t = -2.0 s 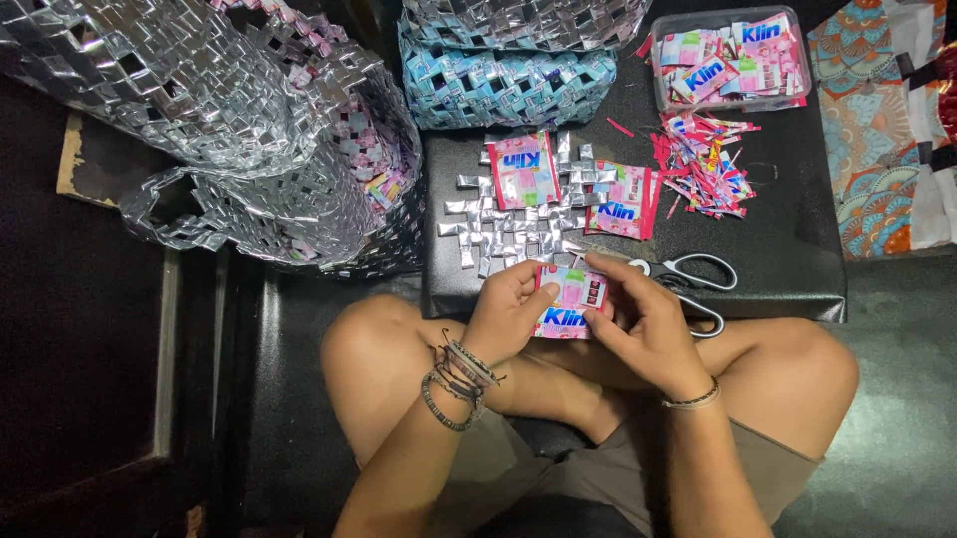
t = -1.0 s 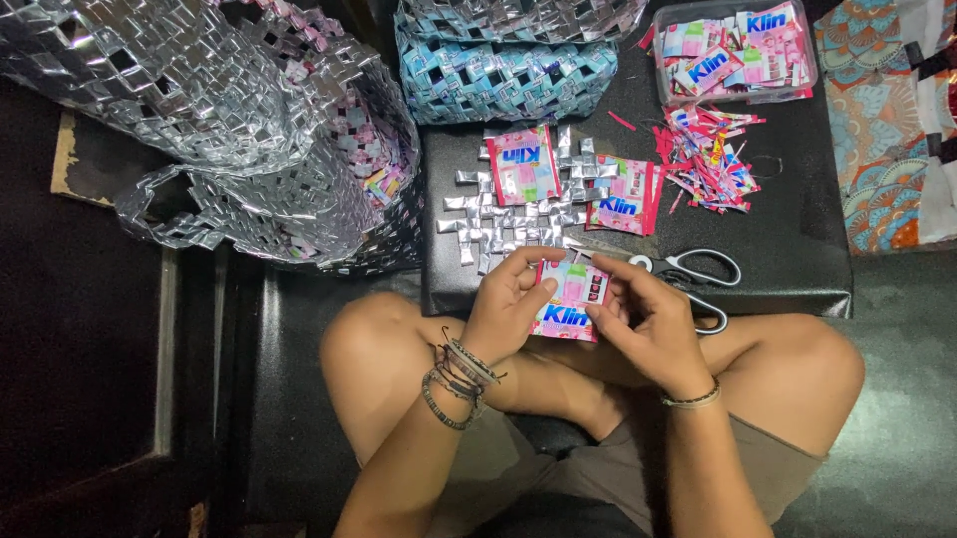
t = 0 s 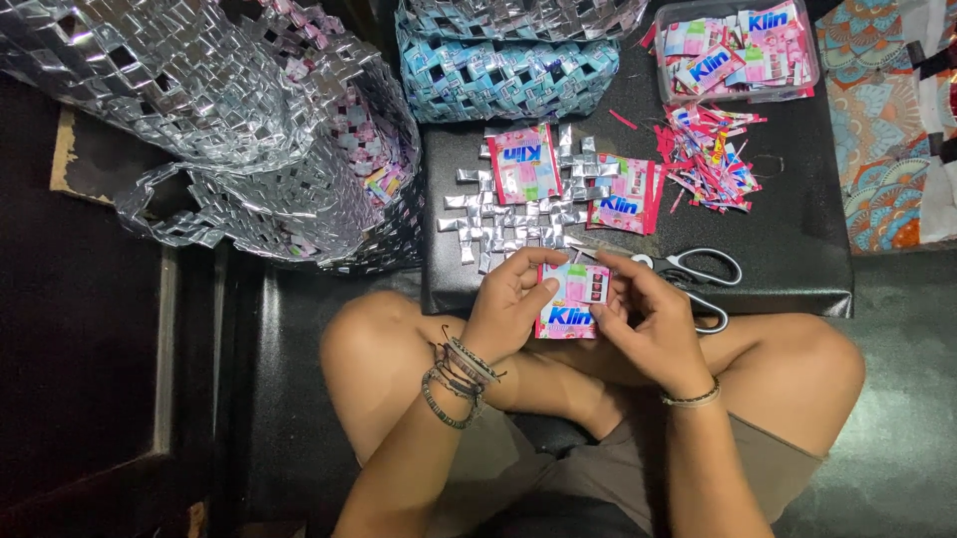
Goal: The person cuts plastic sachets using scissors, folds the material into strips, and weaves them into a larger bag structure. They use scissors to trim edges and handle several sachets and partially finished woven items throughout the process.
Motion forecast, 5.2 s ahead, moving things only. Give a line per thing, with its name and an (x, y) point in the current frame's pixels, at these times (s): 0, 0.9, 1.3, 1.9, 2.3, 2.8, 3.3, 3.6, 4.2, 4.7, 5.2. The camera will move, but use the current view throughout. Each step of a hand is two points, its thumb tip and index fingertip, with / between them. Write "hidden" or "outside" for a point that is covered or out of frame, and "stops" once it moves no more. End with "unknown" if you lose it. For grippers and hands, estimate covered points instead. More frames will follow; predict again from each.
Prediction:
left hand: (553, 281)/(567, 258) (558, 285)/(577, 260) (555, 283)/(574, 260) (552, 282)/(572, 258) (551, 281)/(572, 259) (550, 279)/(571, 258) (552, 281)/(571, 259) (555, 279)/(575, 259) (553, 280)/(574, 264) (567, 285)/(569, 278) (569, 285)/(573, 290)
right hand: (593, 311)/(601, 258) (605, 292)/(600, 288) (592, 304)/(596, 301) (595, 311)/(591, 305) (596, 308)/(590, 300) (597, 308)/(588, 294) (599, 306)/(591, 295) (602, 308)/(595, 293) (603, 303)/(598, 293) (593, 292)/(589, 301) (607, 290)/(600, 310)

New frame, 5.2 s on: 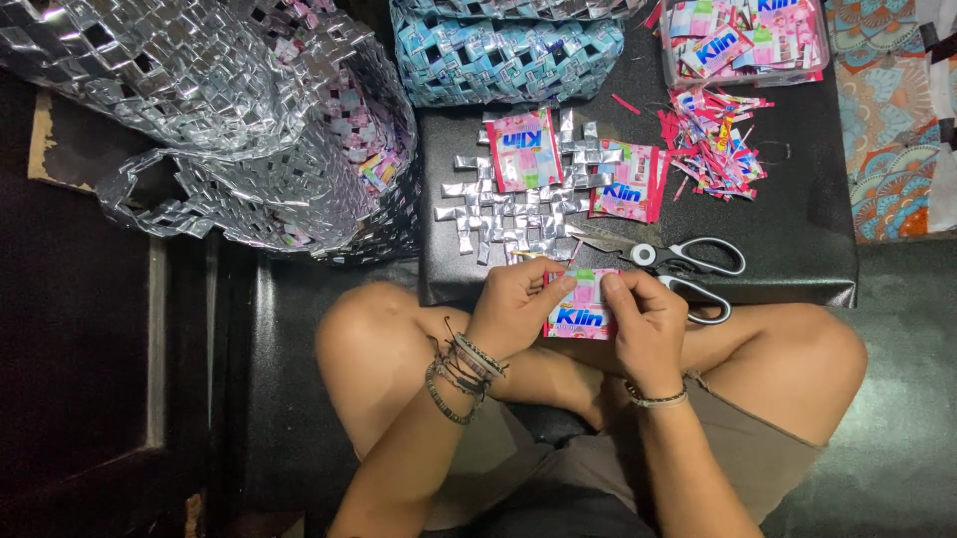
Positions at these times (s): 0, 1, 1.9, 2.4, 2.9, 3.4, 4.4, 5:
pink Klin plastic sachet: (579, 303) (579, 304) (582, 308) (583, 307) (586, 297) (579, 294) (578, 287) (574, 282)
left hand: (568, 276)/(572, 281) (564, 285)/(570, 274) (565, 276)/(575, 280) (565, 277)/(576, 278) (578, 295)/(576, 284) (578, 285)/(543, 314) (569, 277)/(551, 305) (573, 280)/(568, 289)
right hand: (607, 281)/(599, 302) (600, 289)/(598, 294) (605, 284)/(603, 316) (603, 285)/(612, 257) (615, 281)/(625, 263) (608, 285)/(614, 270) (629, 281)/(623, 267) (621, 279)/(630, 252)

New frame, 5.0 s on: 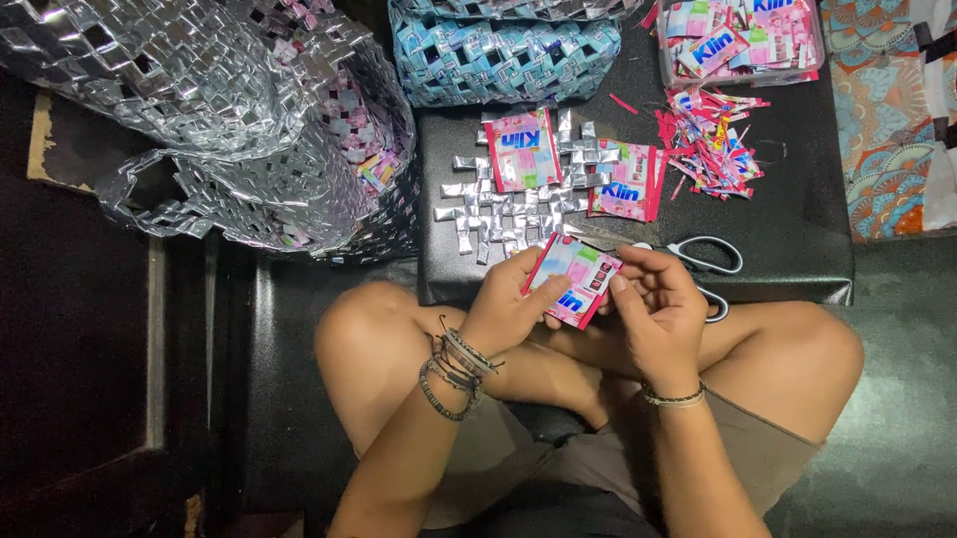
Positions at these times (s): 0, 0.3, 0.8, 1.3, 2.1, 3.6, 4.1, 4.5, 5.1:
pink Klin plastic sachet: (573, 281) (574, 281) (572, 281) (572, 279) (568, 279) (570, 270) (582, 303) (582, 298) (570, 276)
left hand: (571, 279)/(567, 288) (570, 281)/(564, 291) (565, 276)/(562, 284) (567, 274)/(562, 285) (569, 277)/(559, 289) (565, 268)/(565, 277) (556, 271)/(565, 275) (564, 288)/(569, 278) (551, 294)/(565, 301)
right hand: (620, 278)/(628, 251) (627, 277)/(628, 255) (622, 280)/(623, 259) (613, 280)/(611, 258) (606, 278)/(608, 257) (608, 271)/(621, 242) (612, 283)/(606, 262) (613, 289)/(614, 279) (617, 291)/(612, 296)

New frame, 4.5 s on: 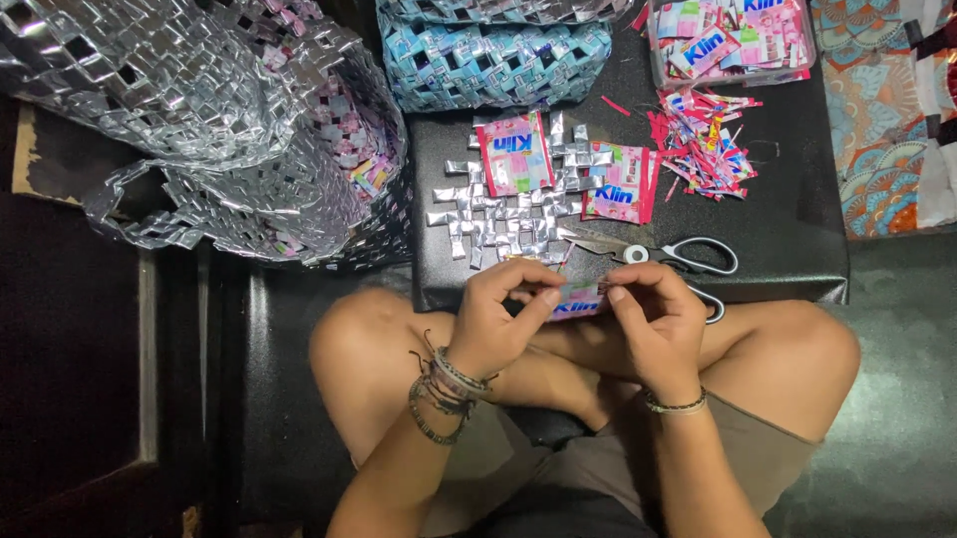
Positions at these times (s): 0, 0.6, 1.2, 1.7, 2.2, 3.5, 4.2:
pink Klin plastic sachet: (576, 302) (563, 280) (586, 305) (594, 347) (587, 294) (574, 313) (576, 315)
left hand: (558, 292)/(563, 282) (545, 299)/(558, 306) (585, 381)/(572, 307) (592, 340)/(591, 266) (556, 285)/(549, 280) (560, 287)/(563, 274) (567, 290)/(569, 274)
right hand: (607, 293)/(608, 282) (611, 295)/(606, 300) (617, 296)/(605, 296) (614, 319)/(599, 329) (600, 304)/(622, 255) (590, 309)/(597, 266) (592, 308)/(597, 267)

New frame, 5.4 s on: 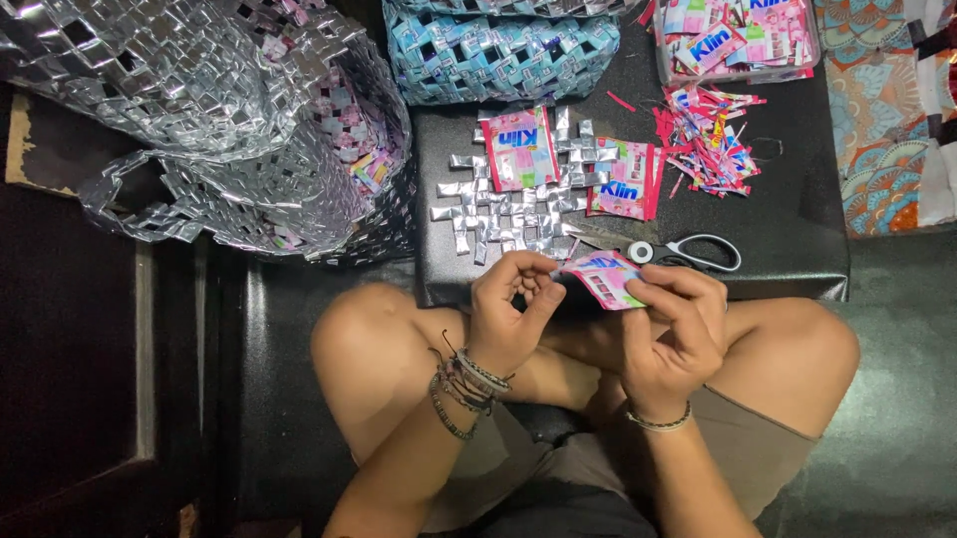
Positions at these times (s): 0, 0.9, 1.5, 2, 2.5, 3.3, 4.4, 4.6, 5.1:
pink Klin plastic sachet: (603, 279) (580, 255) (603, 252) (550, 253) (560, 264) (531, 239) (544, 249) (549, 250) (554, 248)
black and white scissors: (659, 257) (659, 257) (659, 257) (652, 258) (653, 259) (635, 347) (600, 335) stops
left hand: (563, 281)/(556, 267) (555, 283)/(555, 296) (571, 296)/(569, 295) (540, 271)/(536, 270) (534, 279)/(535, 259) (510, 256)/(509, 236) (534, 260)/(502, 216) (558, 283)/(518, 211) (562, 277)/(520, 210)
right hand: (625, 288)/(629, 283) (659, 285)/(654, 260) (630, 286)/(624, 291) (658, 282)/(660, 262) (675, 306)/(689, 254) (645, 405)/(628, 339) (597, 372)/(596, 318) stops

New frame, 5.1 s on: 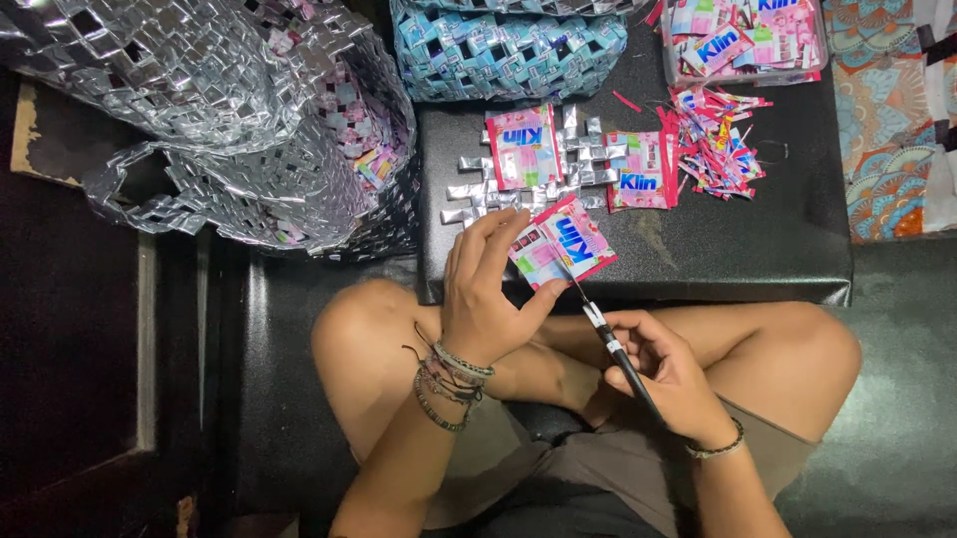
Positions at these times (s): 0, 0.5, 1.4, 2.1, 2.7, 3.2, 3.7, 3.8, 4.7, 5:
pink Klin plastic sachet: (561, 248) (563, 253) (563, 257) (558, 262) (562, 263) (561, 266) (558, 265) (557, 264) (554, 267) (544, 260)
black and white scissors: (606, 335) (606, 338) (602, 339) (606, 340) (608, 342) (606, 342) (603, 341) (602, 341) (606, 344) (646, 334)
left hand: (569, 277)/(528, 209) (580, 291)/(546, 224) (575, 286)/(549, 228) (575, 302)/(553, 253) (575, 308)/(547, 259) (580, 303)/(553, 261) (575, 293)/(547, 262) (571, 291)/(545, 262) (556, 294)/(544, 269) (534, 280)/(535, 259)
right hand: (604, 373)/(604, 321) (607, 376)/(603, 324) (601, 374)/(597, 326) (620, 383)/(600, 336) (624, 385)/(604, 338) (620, 381)/(600, 335) (614, 379)/(597, 334) (609, 377)/(596, 332) (621, 391)/(595, 333) (666, 382)/(633, 322)

